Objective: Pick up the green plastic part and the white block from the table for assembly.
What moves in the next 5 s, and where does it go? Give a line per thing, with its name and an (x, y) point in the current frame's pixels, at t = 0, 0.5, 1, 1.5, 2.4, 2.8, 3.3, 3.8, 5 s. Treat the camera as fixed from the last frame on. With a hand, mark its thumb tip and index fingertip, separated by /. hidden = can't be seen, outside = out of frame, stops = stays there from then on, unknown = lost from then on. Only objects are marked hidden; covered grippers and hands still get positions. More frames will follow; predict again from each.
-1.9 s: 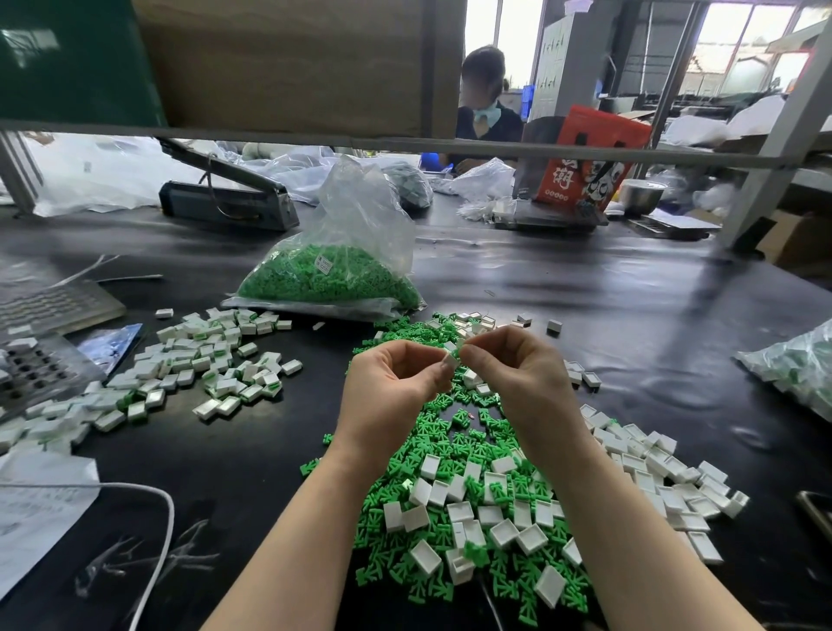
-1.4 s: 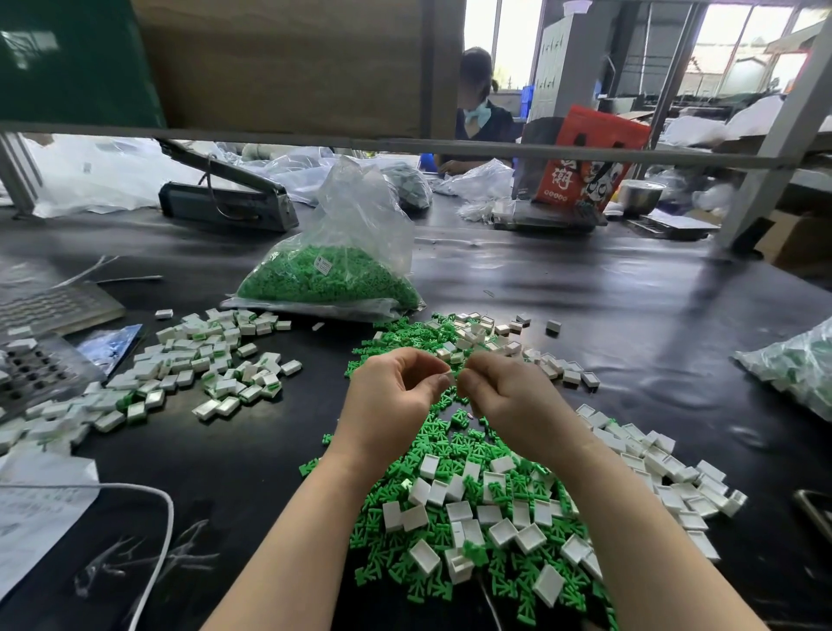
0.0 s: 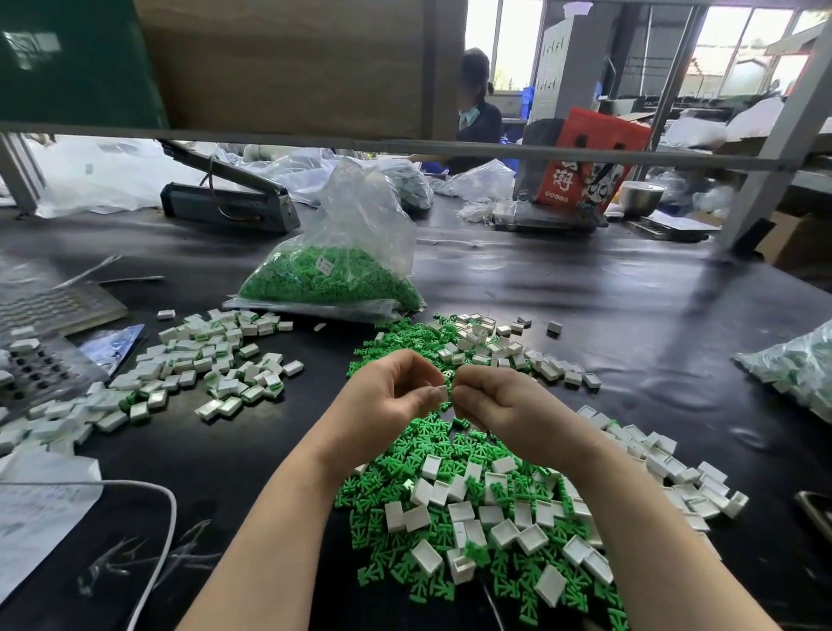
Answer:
small white plastic block: hidden hidden (444, 404) (448, 378) (451, 377) (457, 375) (452, 379) (456, 375) (452, 387)
left hand: (441, 391)/(444, 388) (446, 400)/(449, 416) (444, 406)/(446, 419) (450, 383)/(458, 383) (451, 377)/(463, 385) (455, 375)/(467, 385) (451, 381)/(464, 392) (454, 375)/(470, 384) (454, 389)/(465, 397)
right hand: (448, 394)/(459, 416) (448, 398)/(462, 427) (447, 407)/(460, 432) (458, 385)/(455, 416) (463, 368)/(430, 379) (470, 366)/(427, 373) (468, 371)/(433, 386) (465, 362)/(418, 367) (457, 379)/(440, 400)

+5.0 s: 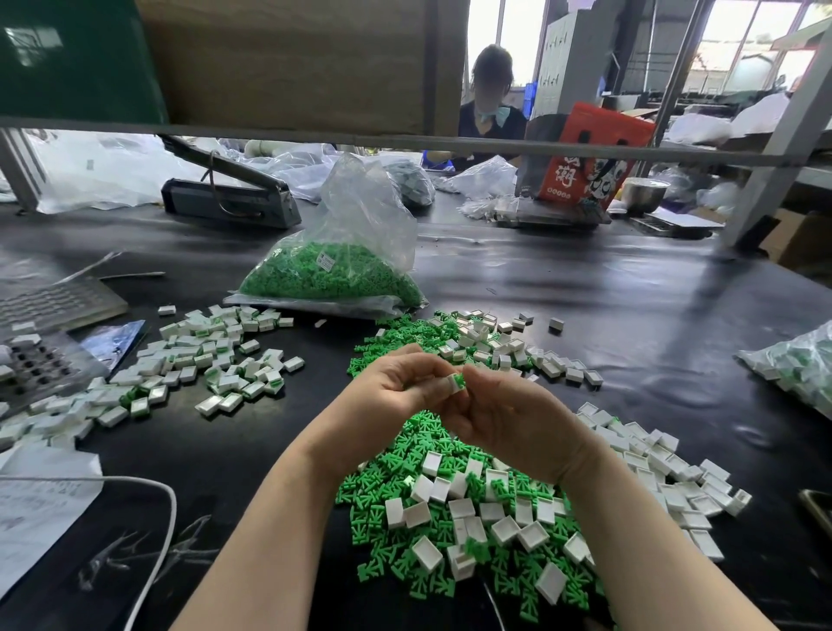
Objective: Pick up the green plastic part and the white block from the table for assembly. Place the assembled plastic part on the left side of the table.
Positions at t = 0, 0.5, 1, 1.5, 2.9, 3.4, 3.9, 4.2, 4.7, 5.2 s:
small white plastic block: hidden hidden hidden hidden (460, 368) (456, 365) (442, 358) (445, 358) stops
green plastic clip: hidden hidden hidden hidden hidden hidden (476, 358) (470, 353) (465, 346) (456, 355)
left hand: (454, 385)/(465, 393) (420, 386)/(442, 383) (420, 390)/(436, 386) (442, 399)/(457, 399) (466, 386)/(467, 369) (462, 377)/(462, 362) (446, 359)/(449, 353) (449, 361)/(447, 358) (453, 364)/(454, 364) (452, 364)/(451, 364)
right hand: (457, 374)/(440, 396) (460, 405)/(457, 403) (497, 391)/(475, 374) (490, 395)/(494, 379) (459, 379)/(464, 372) (470, 399)/(457, 386) (471, 371)/(478, 366) (471, 361)/(480, 355) (466, 347)/(472, 344) (456, 350)/(467, 344)

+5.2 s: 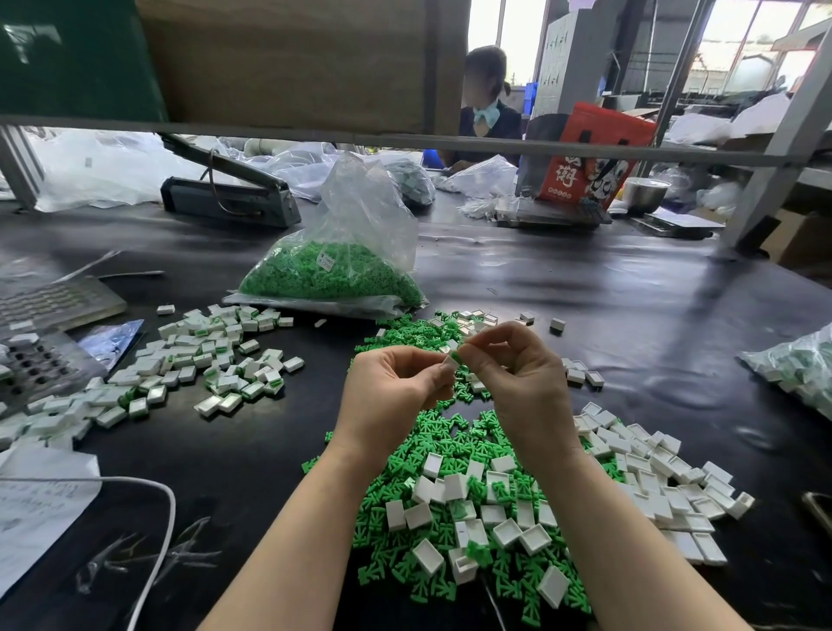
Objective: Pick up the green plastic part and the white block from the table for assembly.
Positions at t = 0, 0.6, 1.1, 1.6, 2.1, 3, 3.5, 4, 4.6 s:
small white plastic block: (451, 362) (452, 357) (448, 364) hidden hidden hidden (457, 378) (455, 382) (456, 371)
green plastic clip: (458, 356) (460, 348) (456, 363) hidden hidden hidden (464, 377) (462, 381) (462, 368)
left hand: (454, 365)/(453, 365) (456, 363)/(451, 362) (449, 369)/(449, 365) (444, 381)/(447, 399) (445, 393)/(447, 408) (440, 390)/(452, 382) (457, 378)/(464, 369) (456, 383)/(473, 370) (458, 369)/(463, 368)
right hand: (458, 352)/(470, 345) (471, 346)/(469, 342) (460, 360)/(461, 361) (457, 381)/(463, 402) (451, 399)/(458, 416) (450, 393)/(450, 415) (465, 364)/(438, 399) (461, 373)/(427, 383) (461, 357)/(416, 375)

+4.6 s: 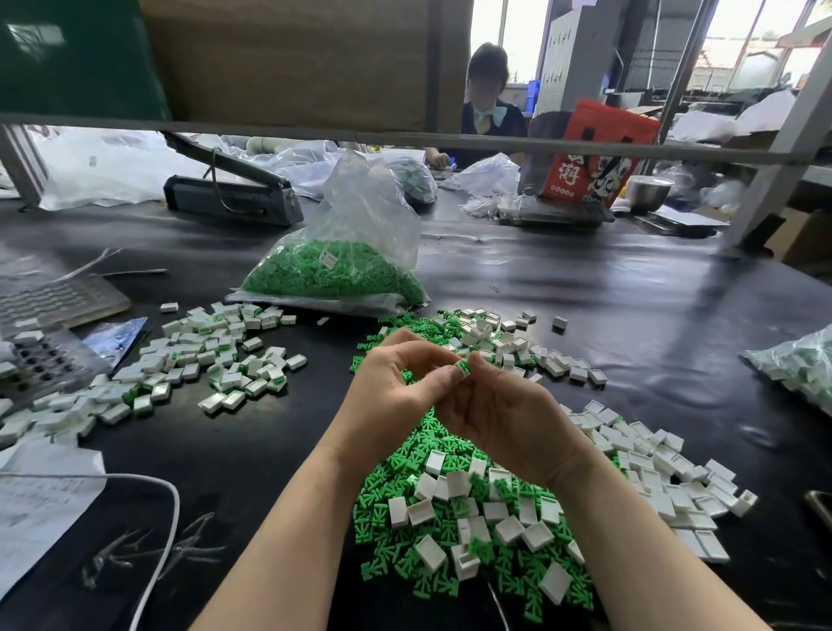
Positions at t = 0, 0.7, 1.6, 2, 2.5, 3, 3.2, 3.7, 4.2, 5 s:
left hand: (460, 366)/(465, 366) (456, 386)/(453, 387) (455, 367)/(460, 370) (443, 360)/(453, 351) (451, 377)/(464, 362) (444, 378)/(459, 364) (448, 380)/(463, 366) (448, 382)/(466, 368) (446, 379)/(452, 371) (256, 368)/(270, 351)
right hand: (464, 354)/(418, 372) (453, 362)/(418, 372) (471, 338)/(427, 381) (464, 362)/(462, 361) (460, 385)/(464, 389) (461, 385)/(460, 391) (459, 387)/(460, 393) (464, 389)/(471, 398) (456, 376)/(459, 381) (534, 381)/(536, 378)

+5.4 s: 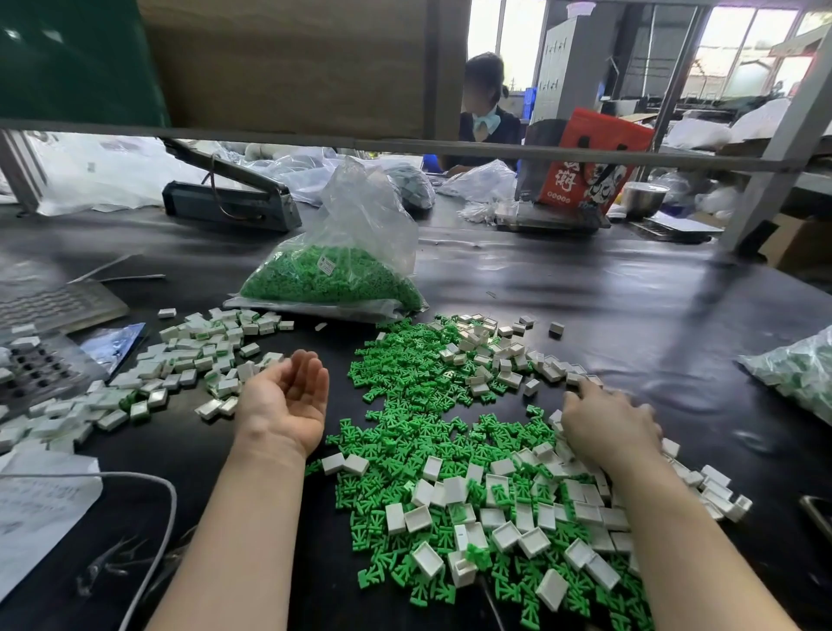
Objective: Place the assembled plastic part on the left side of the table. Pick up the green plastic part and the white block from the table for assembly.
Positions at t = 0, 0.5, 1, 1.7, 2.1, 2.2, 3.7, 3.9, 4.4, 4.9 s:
left hand: (298, 361)/(307, 352) (345, 359)/(360, 350) (421, 374)/(432, 374) (450, 383)/(445, 361) (451, 385)/(437, 365) (448, 380)/(431, 364) (439, 364)/(435, 359) (447, 365)/(439, 363) (453, 368)/(446, 365) (454, 370)/(446, 368)
right hand: (575, 394)/(585, 389) (529, 393)/(517, 363) (500, 379)/(501, 358) (455, 434)/(449, 415) (452, 431)/(450, 425) (455, 431)/(458, 428) (469, 354)/(471, 349) (472, 351)/(473, 346) (462, 355)/(465, 351) (474, 346)/(471, 344)

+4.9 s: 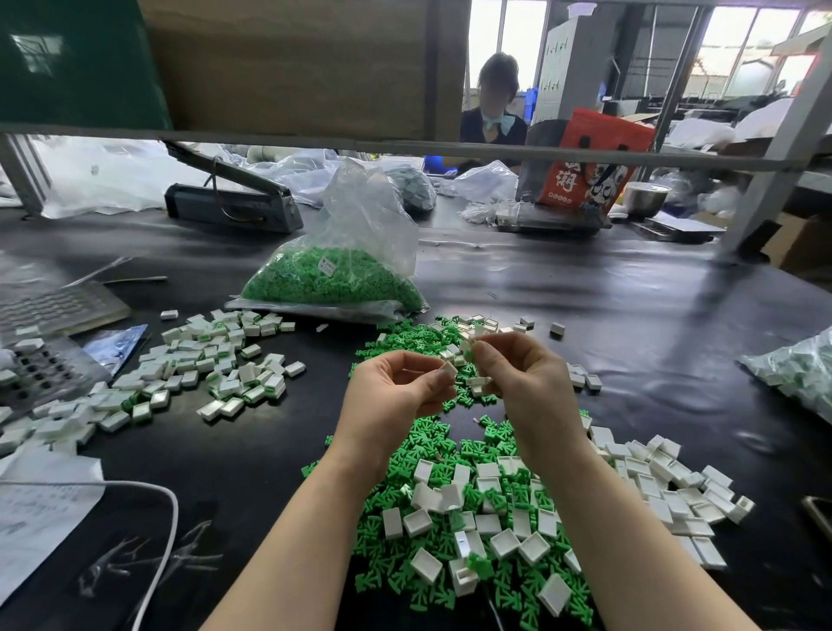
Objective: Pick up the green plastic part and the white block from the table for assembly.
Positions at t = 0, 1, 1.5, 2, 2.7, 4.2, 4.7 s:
green plastic clip: (468, 345) (452, 363) hidden hidden hidden (451, 369) hidden
left hand: (454, 370)/(446, 369) (446, 365)/(442, 363) (442, 387)/(447, 403) (446, 391)/(447, 406) (447, 394)/(449, 409) (448, 370)/(463, 380) (446, 384)/(457, 393)
right hand: (474, 347)/(472, 344) (458, 356)/(455, 365) (453, 384)/(461, 404) (451, 391)/(462, 413) (450, 397)/(458, 419) (454, 355)/(430, 390) (442, 369)/(417, 386)

